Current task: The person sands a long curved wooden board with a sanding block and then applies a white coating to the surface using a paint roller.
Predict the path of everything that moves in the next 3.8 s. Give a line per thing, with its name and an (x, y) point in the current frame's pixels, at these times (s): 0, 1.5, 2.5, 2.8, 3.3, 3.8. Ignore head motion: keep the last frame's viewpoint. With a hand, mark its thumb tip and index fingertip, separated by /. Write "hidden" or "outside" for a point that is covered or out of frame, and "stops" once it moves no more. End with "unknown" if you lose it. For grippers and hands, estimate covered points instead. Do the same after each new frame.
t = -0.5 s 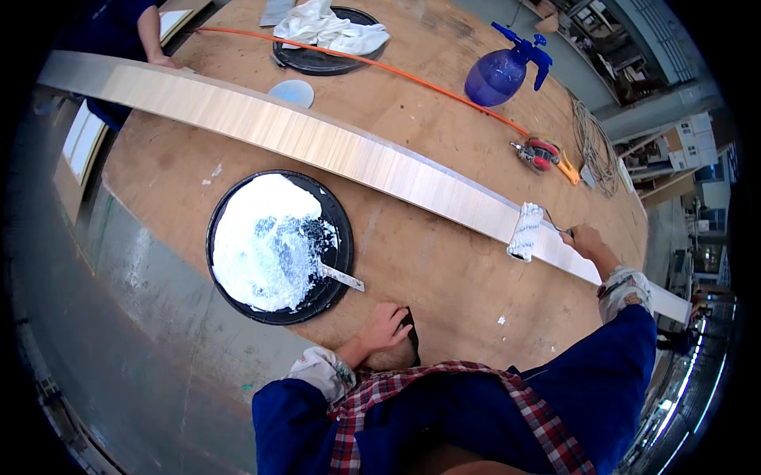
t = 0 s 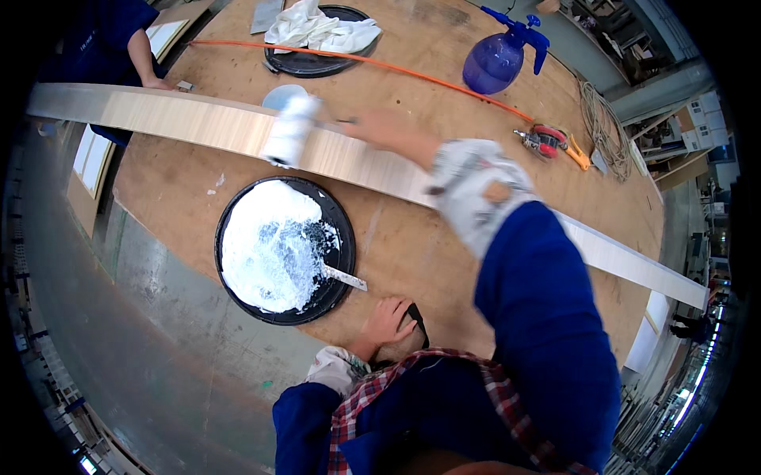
white paint roller: (291, 129) (323, 135) (208, 125) (263, 236) (285, 257) (285, 260)
dark sanding block: (409, 332) (408, 331) (310, 344) (255, 308) hidden hidden
left hand: (416, 325)/(409, 301) (419, 345)/(416, 316) (281, 360)/(287, 349) (241, 313)/(260, 310) (234, 282)/(258, 294) (234, 276)/(250, 292)
right hand: (350, 132)/(360, 127) (368, 130)/(379, 124) (249, 140)/(281, 144) (298, 256)/(317, 258) (314, 278)/(332, 279) (310, 278)/(329, 282)

